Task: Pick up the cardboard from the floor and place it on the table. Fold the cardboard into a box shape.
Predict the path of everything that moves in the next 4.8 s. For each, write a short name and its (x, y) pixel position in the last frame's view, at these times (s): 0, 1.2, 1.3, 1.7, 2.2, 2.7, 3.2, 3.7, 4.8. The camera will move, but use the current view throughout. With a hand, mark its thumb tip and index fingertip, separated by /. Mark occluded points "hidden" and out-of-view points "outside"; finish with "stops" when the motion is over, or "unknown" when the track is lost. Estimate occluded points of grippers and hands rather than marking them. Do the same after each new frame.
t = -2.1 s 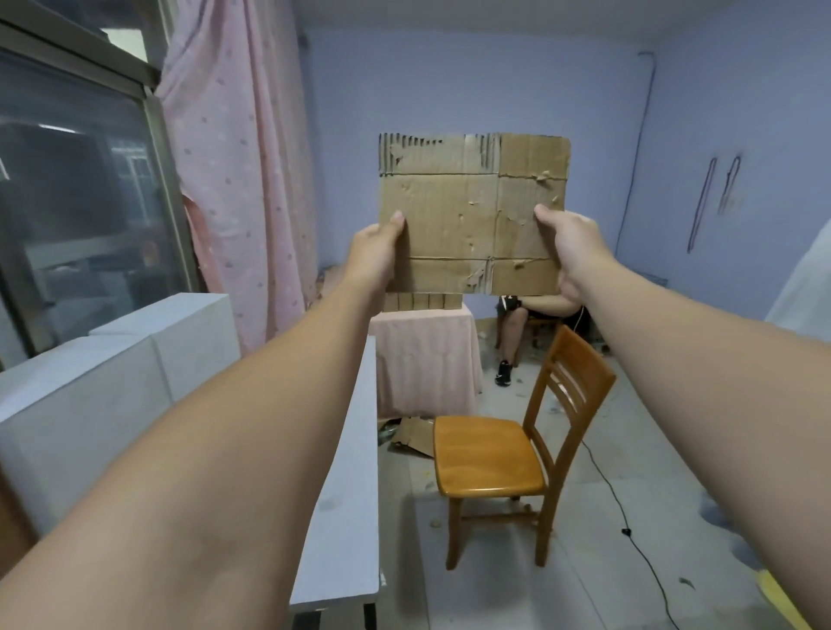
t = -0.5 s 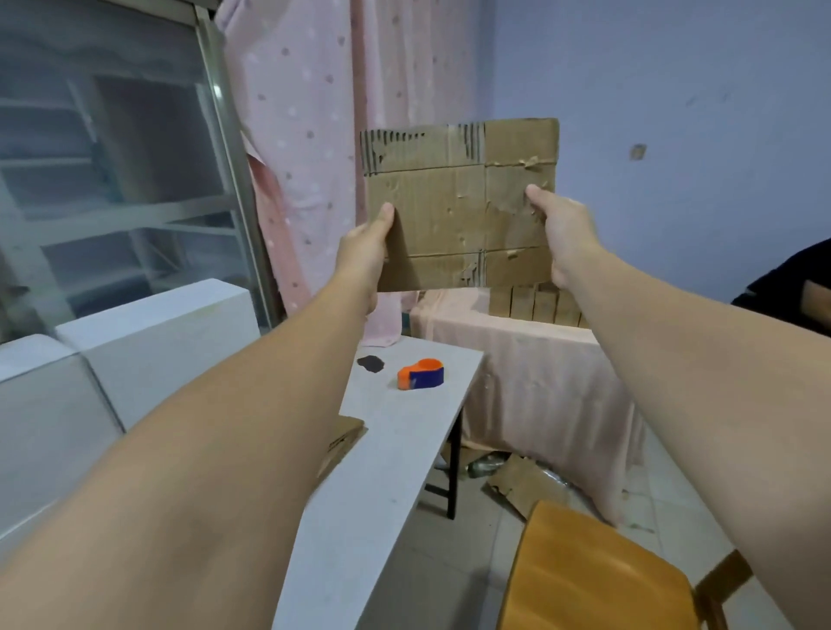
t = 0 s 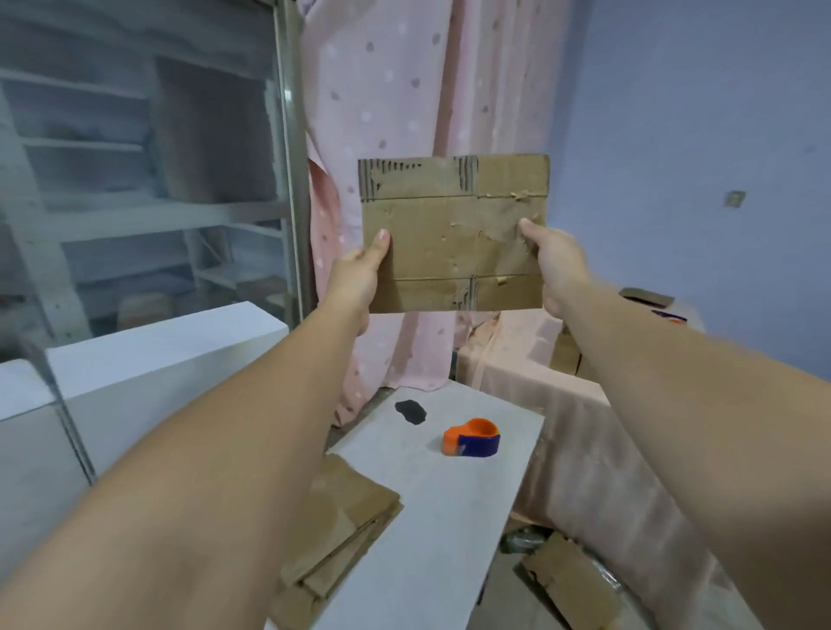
small brown cardboard box: (454, 234) (265, 241) (281, 238) (308, 253) (337, 287) (365, 379) (412, 477) (422, 507) (437, 516)
left hand: (386, 231)/(394, 249) (197, 238)/(203, 256) (214, 231)/(231, 252) (256, 248)/(257, 263) (281, 293)/(300, 307) (321, 401)/(337, 418) (393, 515)/(384, 507) (417, 514)/(387, 506) (417, 516)/(431, 524)
right hand: (516, 223)/(515, 235) (305, 219)/(303, 232) (315, 221)/(316, 232) (339, 233)/(333, 242) (363, 265)/(359, 274) (385, 352)/(385, 362) (432, 451)/(423, 430) (452, 466)/(421, 435) (439, 477)/(428, 464)

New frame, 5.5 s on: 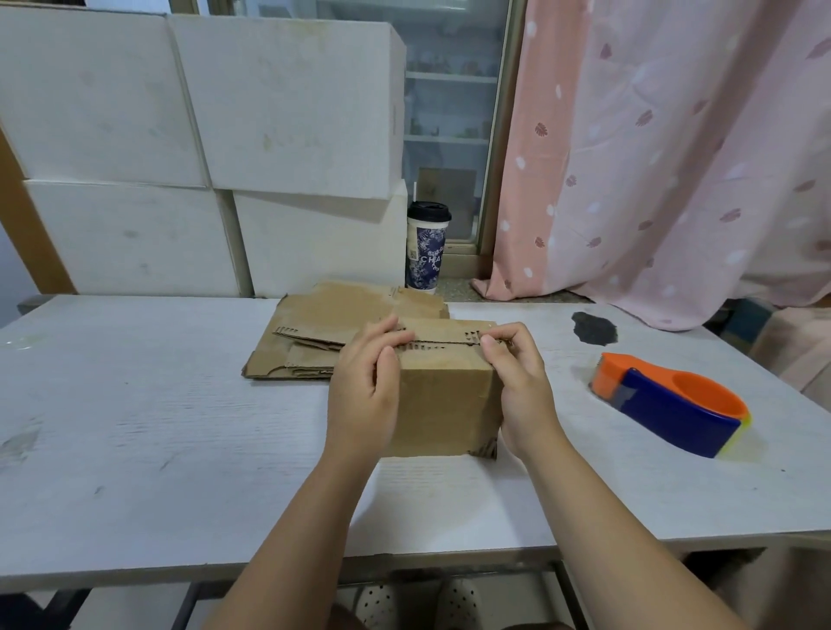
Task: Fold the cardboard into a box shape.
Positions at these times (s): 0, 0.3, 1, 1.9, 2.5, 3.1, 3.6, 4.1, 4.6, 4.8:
small brown cardboard box: (438, 387) (438, 389) (439, 379) (418, 415) (413, 427) (412, 428) (415, 433) (441, 428) (455, 423) (455, 423)
blue and orange tape dispenser: (670, 403) (670, 403) (670, 403) (670, 403) (670, 403) (670, 403) (670, 403) (670, 403) (669, 393) (630, 385)
left hand: (385, 347)/(419, 331) (394, 333)/(377, 311) (374, 335)/(389, 327) (345, 405)/(363, 385) (373, 404)/(363, 367) (370, 391)/(325, 330) (382, 405)/(395, 375) (481, 418)/(442, 387) (492, 413)/(452, 386) (490, 415)/(451, 387)
right hand: (479, 336)/(479, 341) (478, 342)/(478, 340) (475, 358)/(490, 290) (447, 474)/(480, 352) (441, 482)/(434, 378) (452, 397)/(484, 334) (456, 401)/(454, 399) (545, 378)/(553, 365) (619, 389)/(649, 373) (606, 366)/(622, 364)

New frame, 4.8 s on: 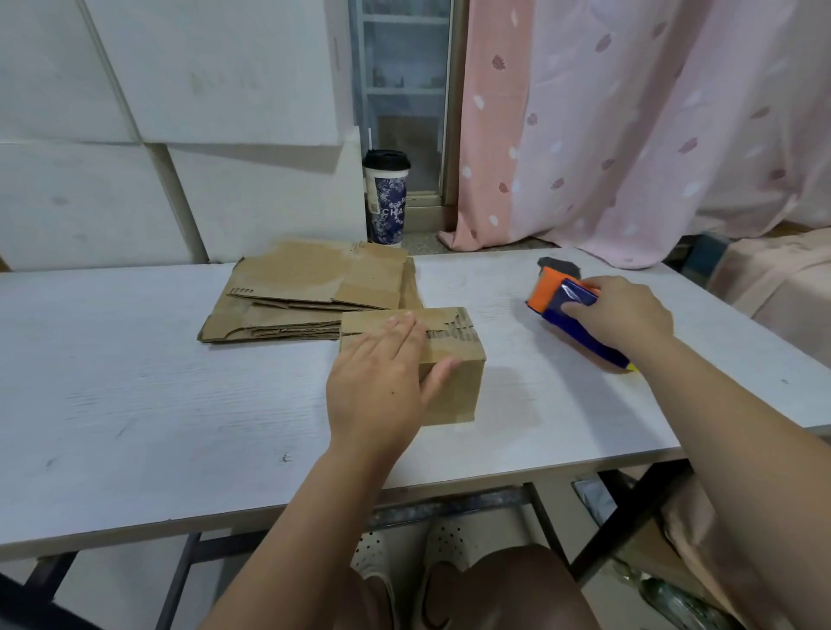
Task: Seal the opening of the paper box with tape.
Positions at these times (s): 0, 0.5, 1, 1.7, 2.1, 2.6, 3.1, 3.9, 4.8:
small brown cardboard box: (414, 365) (415, 366) (410, 363) (402, 362) (399, 359) (400, 374) stops
blue and orange tape dispenser: (587, 318) (519, 289) (460, 280) (429, 297) (436, 268) (495, 254) (485, 275) (463, 279) (487, 287)
left hand: (447, 354)/(410, 332) (454, 347)/(421, 313) (458, 300)/(431, 239) (358, 269)/(367, 233) (331, 303)/(335, 240) (366, 290)/(323, 229) (307, 262)/(326, 256) (324, 312)/(330, 314) (338, 315)/(346, 320)
right hand: (566, 303)/(582, 300) (504, 260)/(505, 259) (433, 269)/(439, 238) (452, 347)/(421, 251) (457, 313)/(422, 212) (509, 270)/(495, 193) (491, 285)/(506, 214) (503, 319)/(486, 221) (506, 339)/(540, 246)

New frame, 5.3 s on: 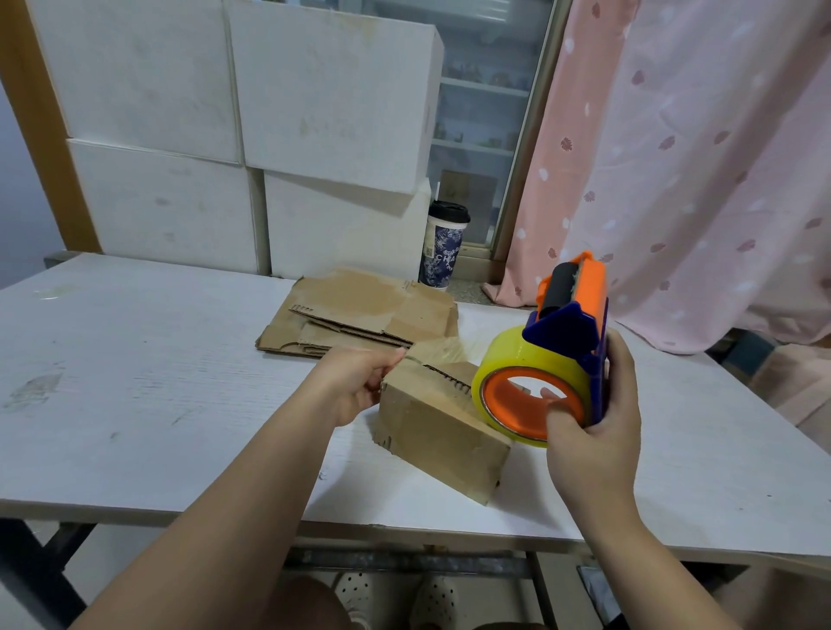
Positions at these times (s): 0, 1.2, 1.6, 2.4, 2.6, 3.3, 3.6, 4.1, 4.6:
small brown cardboard box: (445, 421) (437, 426) (440, 427) (440, 425) (440, 425) (403, 415) (380, 408) (371, 411) (356, 414)
blue and orange tape dispenser: (545, 356) (543, 344) (545, 338) (562, 404) (551, 417) (508, 405) (516, 368) (538, 395) (534, 428)
left hand: (406, 357)/(400, 365) (458, 385)/(413, 310) (451, 390)/(424, 315) (462, 400)/(451, 348) (457, 395)/(460, 338) (426, 365)/(408, 326) (424, 369)/(404, 350) (417, 370)/(397, 348) (405, 372)/(388, 348)
right hand: (550, 406)/(596, 324) (544, 393)/(578, 318) (550, 371)/(577, 308) (584, 443)/(589, 380) (566, 457)/(570, 395) (531, 428)/(517, 368) (524, 399)/(528, 343) (564, 425)/(547, 370) (566, 433)/(524, 385)

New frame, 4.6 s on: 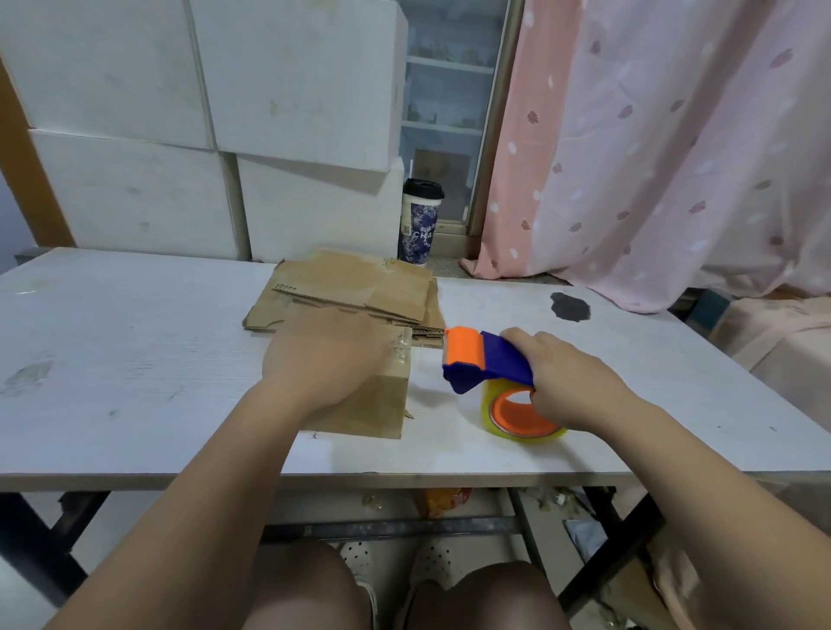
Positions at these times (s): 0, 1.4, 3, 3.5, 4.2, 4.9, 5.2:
small brown cardboard box: (344, 377) (334, 366) (344, 349) (345, 351) (348, 356) (396, 352) (398, 353)
blue and orange tape dispenser: (509, 379) (493, 350) (497, 424) (506, 398) (518, 361) (482, 300) (471, 281)
left hand: (387, 334)/(371, 315) (417, 370)/(400, 349) (424, 405)/(398, 386) (413, 345)/(420, 347) (404, 365)/(403, 372) (406, 337)/(429, 334) (411, 308)/(425, 323)
right hand: (538, 381)/(499, 341) (480, 322)/(432, 327) (511, 426)/(486, 426) unknown

